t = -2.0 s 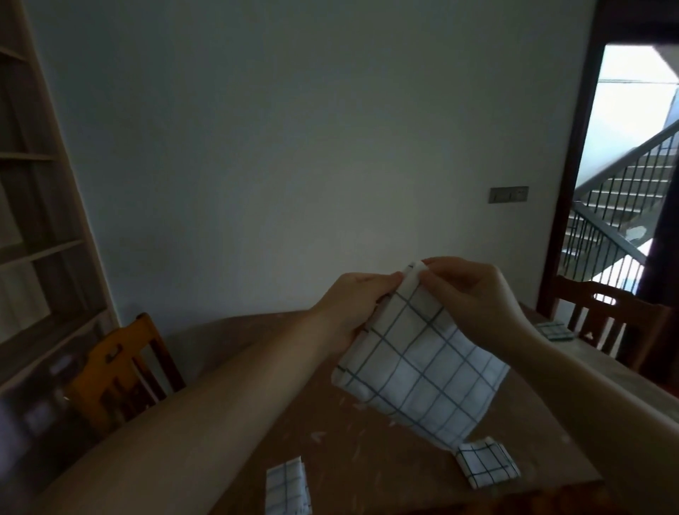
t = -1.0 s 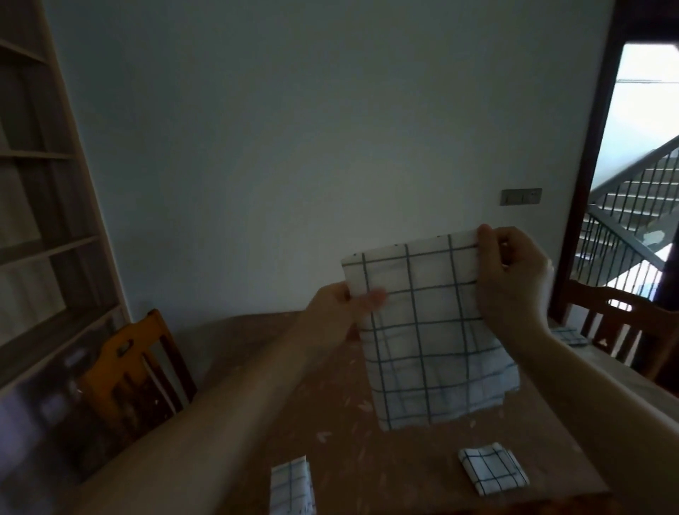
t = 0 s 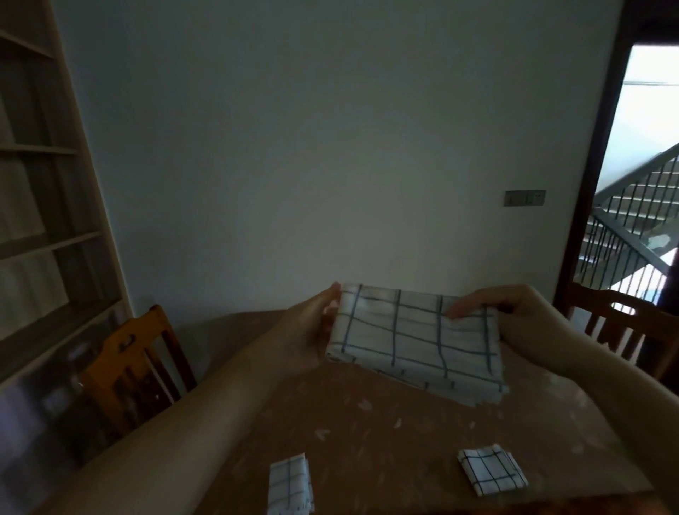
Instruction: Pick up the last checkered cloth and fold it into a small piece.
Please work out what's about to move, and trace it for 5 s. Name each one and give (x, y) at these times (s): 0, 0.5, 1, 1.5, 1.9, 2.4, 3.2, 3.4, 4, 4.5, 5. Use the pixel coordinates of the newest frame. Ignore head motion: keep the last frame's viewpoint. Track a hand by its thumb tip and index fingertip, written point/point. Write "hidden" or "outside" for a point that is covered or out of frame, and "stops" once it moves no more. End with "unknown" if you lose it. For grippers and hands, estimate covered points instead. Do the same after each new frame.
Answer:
white checkered cloth: (417, 340) (417, 380) (422, 381) (394, 330) (388, 323) (408, 323) (432, 363) (399, 394) (150, 442) (102, 448) (171, 399)
left hand: (354, 285)/(364, 306) (386, 313)/(385, 326) (386, 308)/(375, 330) (369, 324)/(376, 330) (351, 321)/(365, 312) (378, 305)/(394, 329) (397, 342)/(408, 338) (373, 357)/(381, 363) (93, 415)/(109, 433) (63, 477)/(71, 479) (143, 415)/(153, 410)
right hand: (473, 318)/(451, 324) (415, 299)/(404, 308) (410, 265)/(442, 308) (417, 257)/(418, 295) (416, 324)/(394, 311) (450, 306)/(440, 323) (418, 318)/(415, 339) (384, 347)/(386, 360) (140, 475)/(137, 472) (93, 451)/(95, 457) (176, 409)/(165, 412)

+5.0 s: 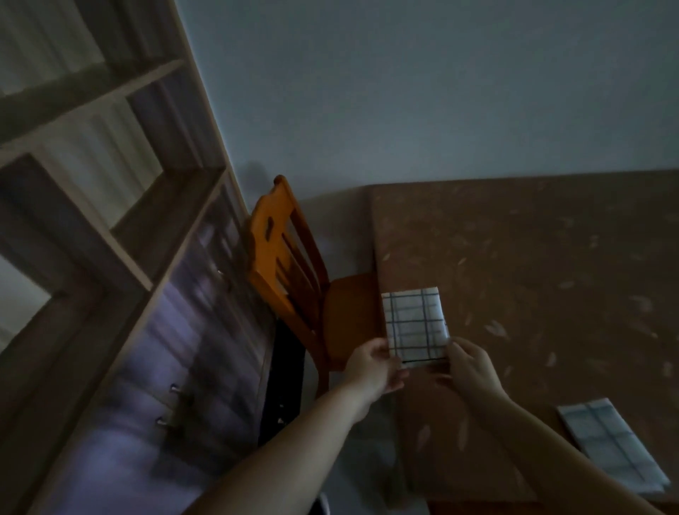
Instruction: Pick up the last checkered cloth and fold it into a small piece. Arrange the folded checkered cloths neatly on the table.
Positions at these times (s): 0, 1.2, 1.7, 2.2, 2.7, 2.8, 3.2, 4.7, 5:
white checkered cloth: (415, 325) (407, 269) (399, 267) stops
white checkered cloth: (612, 444) (612, 444) (612, 444) (612, 444) (612, 444) (612, 444) (612, 444) (602, 446) (574, 441)
left hand: (398, 353)/(401, 343) (400, 283)/(388, 267) (391, 278)/(385, 270) (402, 277)/(389, 262) (474, 341)/(459, 303) (485, 366)/(469, 324) (595, 497)/(553, 423) (595, 468)/(575, 455) (567, 471)/(551, 455)
right hand: (445, 347)/(428, 350) (418, 282)/(424, 263) (407, 277)/(409, 263) (410, 278)/(421, 257) (540, 360)/(564, 321) (583, 400)/(608, 356) outside (639, 466)/(637, 468) (613, 461)/(606, 458)

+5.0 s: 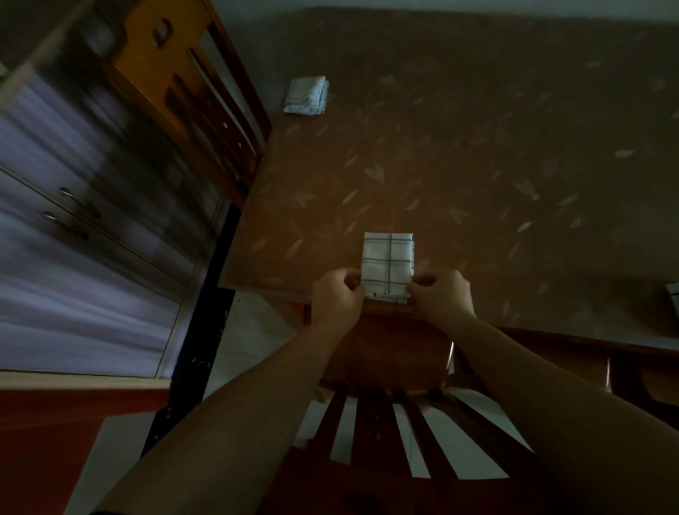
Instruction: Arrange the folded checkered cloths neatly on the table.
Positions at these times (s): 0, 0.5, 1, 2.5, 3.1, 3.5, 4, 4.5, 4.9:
white checkered cloth: (674, 297) (674, 297) (674, 297) (674, 297) (667, 302) (651, 303) outside stops
left hand: (363, 284)/(360, 274) (352, 288)/(345, 267) (354, 337)/(338, 281) outside/(677, 321) (643, 312)/(632, 309) (624, 316)/(614, 314) outside outside outside
right hand: (411, 284)/(408, 282) (419, 284)/(415, 294) (511, 351)/(525, 306) outside outside outside outside outside outside

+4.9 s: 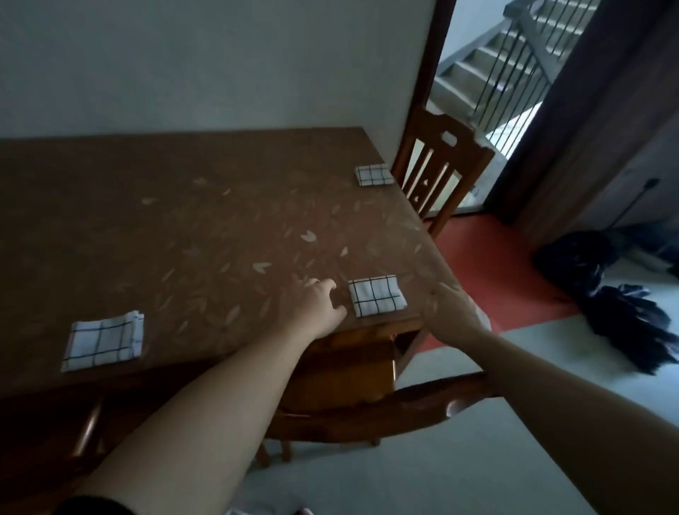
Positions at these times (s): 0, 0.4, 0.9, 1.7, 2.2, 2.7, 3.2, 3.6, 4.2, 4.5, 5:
white checkered cloth: (377, 295) (377, 295) (367, 296) (344, 301) stops
left hand: (348, 305)/(337, 284) (354, 301)/(347, 303) (347, 304)/(343, 307) (328, 284)/(315, 268) (462, 243)/(435, 221) (538, 208)/(508, 191) (485, 143)/(463, 141) (456, 136)/(435, 140) (411, 156)/(415, 162) (397, 177)/(399, 183) (386, 177)/(381, 182)
right hand: (426, 302)/(426, 302) (405, 296)/(412, 306) (393, 295)/(397, 300) (384, 266)/(383, 261) (549, 228)/(544, 209) (580, 198)/(568, 179) (508, 134)/(498, 124) (465, 113)/(451, 108) (402, 146)/(391, 147) (380, 160)/(386, 162) (374, 165)/(379, 166)

